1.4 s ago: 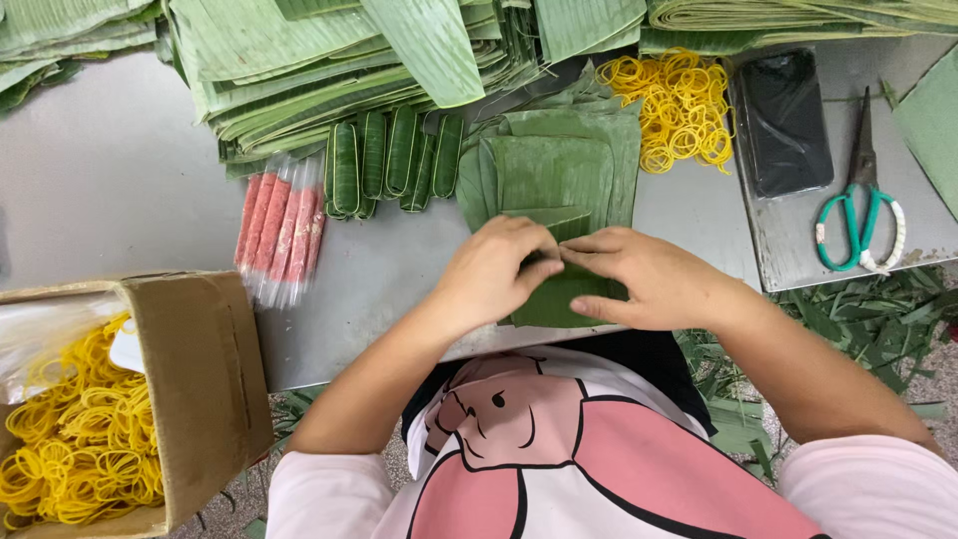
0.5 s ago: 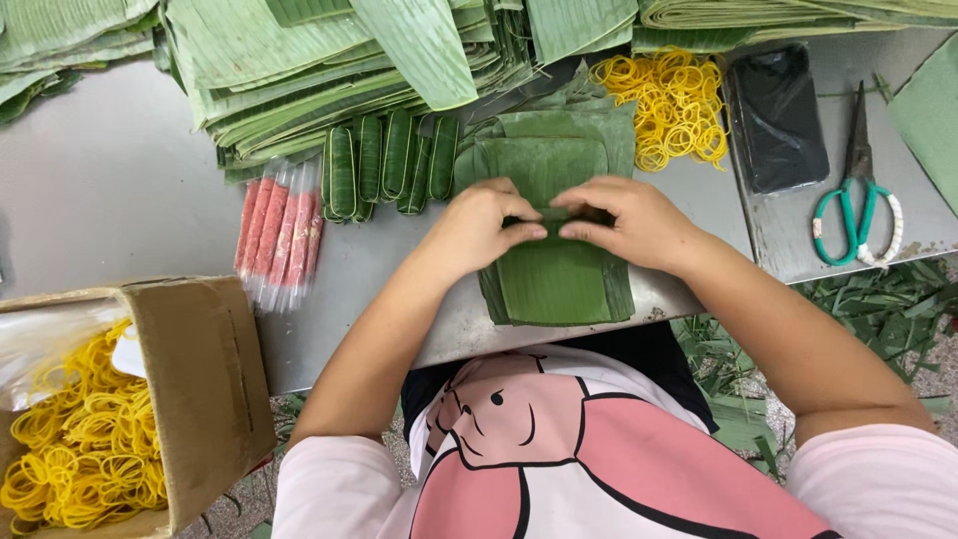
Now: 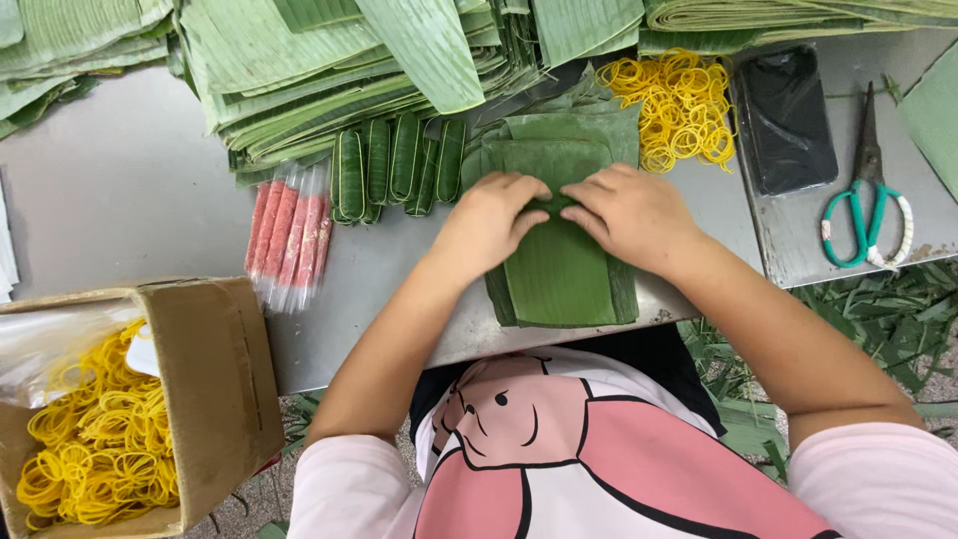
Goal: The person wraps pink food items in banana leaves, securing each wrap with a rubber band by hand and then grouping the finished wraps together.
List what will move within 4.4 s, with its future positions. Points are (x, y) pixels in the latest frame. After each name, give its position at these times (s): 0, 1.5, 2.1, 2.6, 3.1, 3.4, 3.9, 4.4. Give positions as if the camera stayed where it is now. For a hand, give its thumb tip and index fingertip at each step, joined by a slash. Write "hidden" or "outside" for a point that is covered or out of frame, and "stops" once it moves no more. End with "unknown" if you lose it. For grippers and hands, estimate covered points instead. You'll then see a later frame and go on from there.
banana leaf wrap: (554, 204) (541, 239) (523, 215) (541, 234) (556, 251) (551, 258) (523, 271) (488, 287)
left hand: (544, 217)/(542, 193) (534, 253)/(547, 220) (557, 271)/(508, 161) (542, 238)/(571, 198) (537, 310)/(546, 195) (537, 309)/(531, 195) (348, 370)/(286, 339) (527, 373)/(447, 219)
right hand: (566, 218)/(567, 192) (545, 301)/(518, 230) (531, 264)/(520, 183) (525, 246)/(524, 219) (579, 186)/(547, 190) (563, 192)/(549, 191) (486, 115)/(460, 102) (663, 112)/(674, 107)

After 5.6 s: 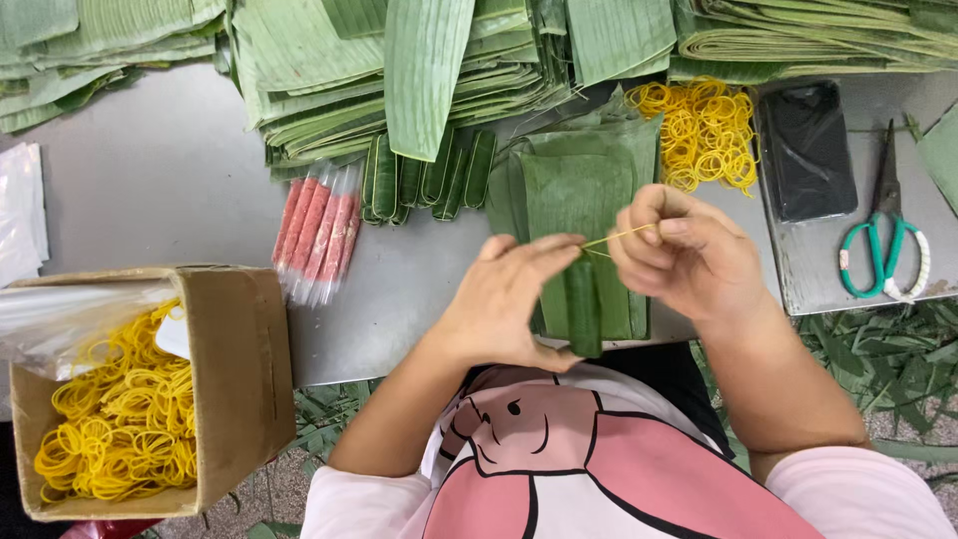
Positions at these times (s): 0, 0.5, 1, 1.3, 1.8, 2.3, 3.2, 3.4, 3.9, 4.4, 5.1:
banana leaf wrap: (582, 304) (540, 271) (524, 317) (527, 266) (503, 322) (415, 155) (418, 171) stops
banana leaf piece for wrapping: (425, 75) (425, 75) (425, 75) (425, 75) (425, 75) (465, 41) (535, 279) (550, 287) (505, 231) (646, 232) (579, 243)
yellow rubber band: (614, 238) (543, 268) (568, 254) (558, 285) (503, 322) hidden hidden hidden hidden hidden hidden
left hand: (567, 353)/(563, 244) (522, 322)/(554, 217) (550, 324)/(470, 306) (571, 317)/(495, 201) (500, 390)/(509, 253) (410, 213)/(421, 148) (505, 220)/(548, 227) (544, 252)/(563, 242) (496, 199)/(512, 188) (480, 243)/(469, 218) (406, 257)/(383, 247)
right hand: (643, 243)/(633, 247) (553, 341)/(556, 322) (572, 270)/(552, 207) (564, 316)/(533, 274) (533, 259)/(500, 260) (470, 98)/(472, 107) (598, 293)/(535, 277) (619, 241)/(619, 207) (808, 224)/(800, 205) (672, 253)/(671, 227) (572, 312)/(562, 262)

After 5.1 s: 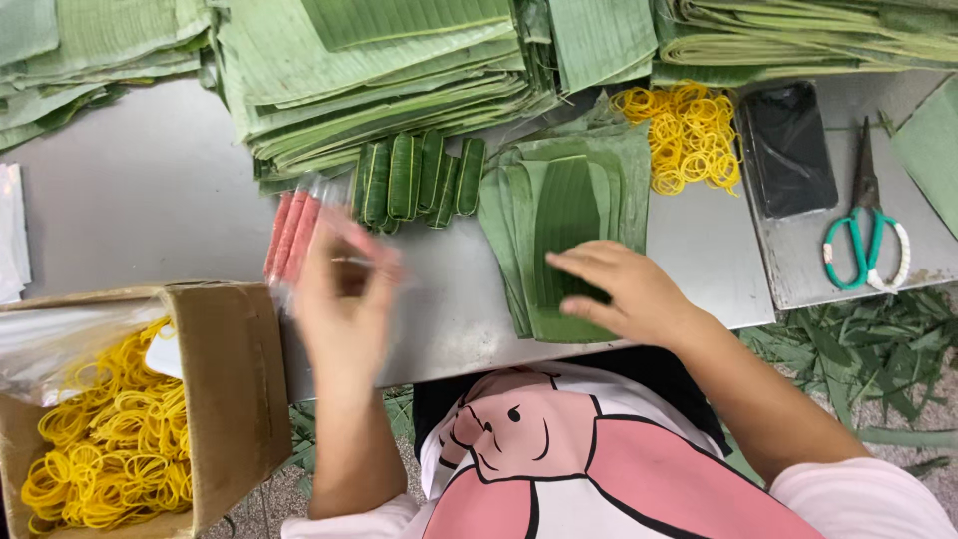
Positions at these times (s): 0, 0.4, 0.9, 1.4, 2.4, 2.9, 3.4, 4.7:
banana leaf piece for wrapping: (567, 240) (577, 229) (577, 229) (579, 225) (573, 203) (571, 273) (572, 258) (560, 204)
pink food stick in plastic: (364, 244) (552, 266) (579, 269) hidden hidden hidden hidden hidden
left hand: (393, 262)/(370, 253) (503, 250)/(540, 255) (556, 267)/(541, 275) (570, 250)/(562, 230) (587, 262)/(576, 245) (562, 321)/(567, 300) (563, 259)/(559, 236) (552, 214)/(549, 181)
right hand: (563, 309)/(552, 259) (610, 269)/(601, 287) (610, 269)/(622, 265) (594, 259)/(587, 232) (596, 228)/(582, 194) (596, 309)/(582, 268) (589, 290)/(579, 258) (582, 217)/(570, 191)

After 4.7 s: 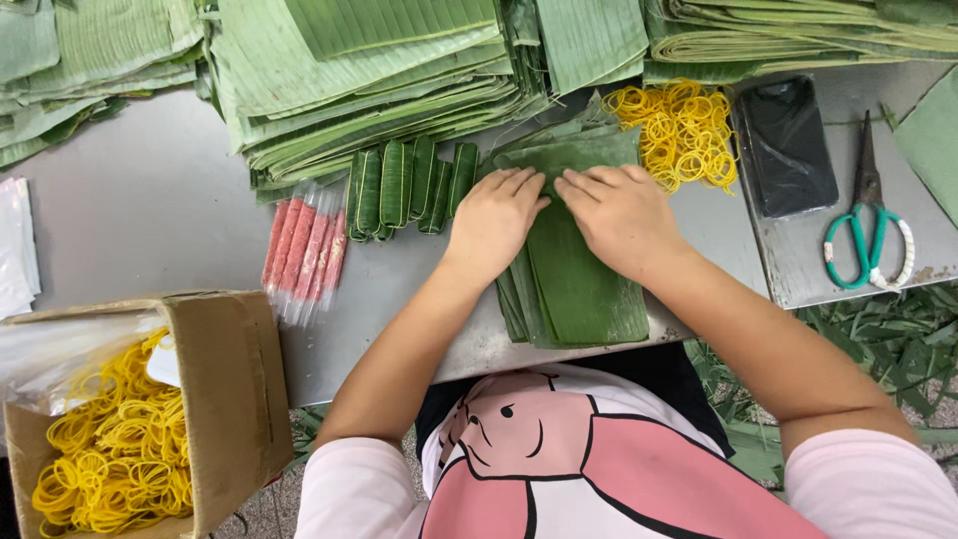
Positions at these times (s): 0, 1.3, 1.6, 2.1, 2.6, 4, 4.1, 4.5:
banana leaf piece for wrapping: (549, 195) (570, 278) (550, 278) (561, 284) (571, 288) (556, 277) (554, 274) (562, 284)
yellow rubber band: hidden hidden hidden hidden hidden hidden (612, 232) (582, 230)
left hand: (543, 205)/(539, 172) (558, 348)/(547, 217) (562, 307)/(553, 230) (534, 283)/(599, 315) (565, 331)/(568, 235) (577, 342)/(540, 223) (568, 333)/(542, 214) (568, 342)/(548, 235)
right hand: (573, 208)/(560, 182) (586, 336)/(567, 252) (556, 328)/(554, 254) (557, 298)/(553, 279) (605, 237)/(587, 221) (677, 156)/(687, 154) (626, 223)/(626, 215) (598, 255)/(591, 260)

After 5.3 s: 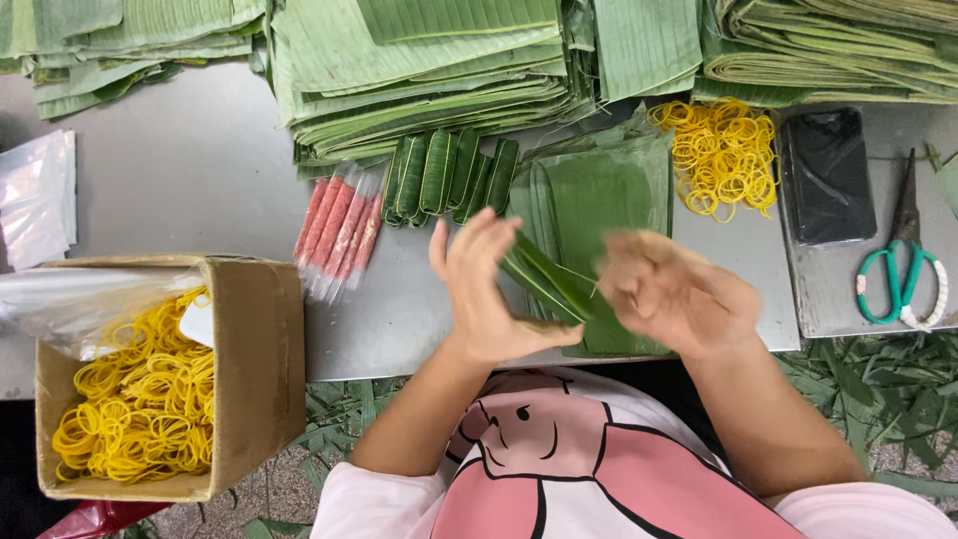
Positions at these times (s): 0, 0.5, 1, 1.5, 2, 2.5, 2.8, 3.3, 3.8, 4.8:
banana leaf piece for wrapping: (545, 279) (574, 264) (549, 312) (408, 157) hidden hidden hidden hidden hidden hidden
bunch of banana leaf wraps: (449, 178) (449, 178) (449, 178) (452, 170) (447, 173) (554, 245) (566, 248) (444, 378) (379, 403) (386, 393)
yellow rubber band: (563, 295) (577, 264) (552, 312) hidden hidden hidden hidden hidden hidden hidden
left hand: (580, 319)/(500, 230) (601, 320)/(550, 211) (540, 375)/(560, 244) (445, 149)/(396, 137) (437, 137)/(397, 97) (571, 331)/(479, 187) (586, 319)/(492, 192) (394, 365)/(410, 324) (440, 404)/(333, 416) (443, 399)/(335, 401)
right hand: (673, 274)/(613, 265) (587, 326)/(570, 264) (591, 275)/(568, 269) (480, 141)/(501, 123) (440, 164)/(474, 98) (573, 319)/(587, 160) (582, 319)/(592, 175) (509, 411)/(408, 298) (443, 348)/(406, 323) (739, 143)/(753, 136)

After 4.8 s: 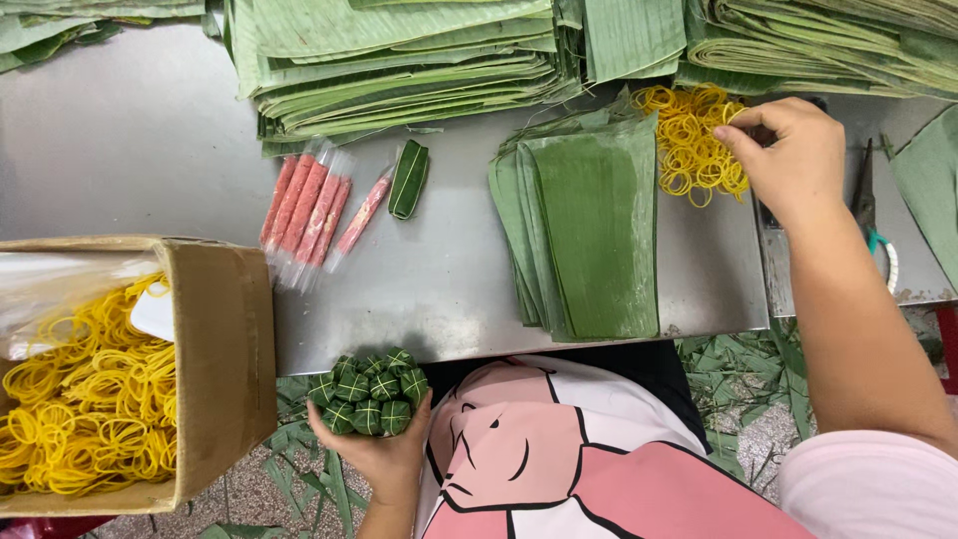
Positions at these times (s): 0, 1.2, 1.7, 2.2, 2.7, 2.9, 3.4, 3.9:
bunch of banana leaf wraps: (368, 392) (354, 380) (363, 390) (341, 396) (400, 270) (396, 268) (474, 224) (434, 235)
yellow rubber band: hidden (406, 405) (395, 355) (368, 428) (408, 353) (426, 319) (478, 222) (459, 277)
left hand: (428, 396)/(313, 403) (422, 383)/(303, 378) (420, 389)/(318, 399) (417, 386)/(304, 402) (456, 300)/(359, 263) (463, 298)/(367, 264) (507, 305)/(418, 193) (446, 296)/(421, 185)
right hand: (725, 135)/(739, 129) (437, 393)/(435, 405) (398, 335)/(391, 340) (405, 360)/(366, 340) (469, 259)/(449, 220) (423, 317)/(415, 207) (519, 229)/(489, 189) (485, 285)/(505, 172)

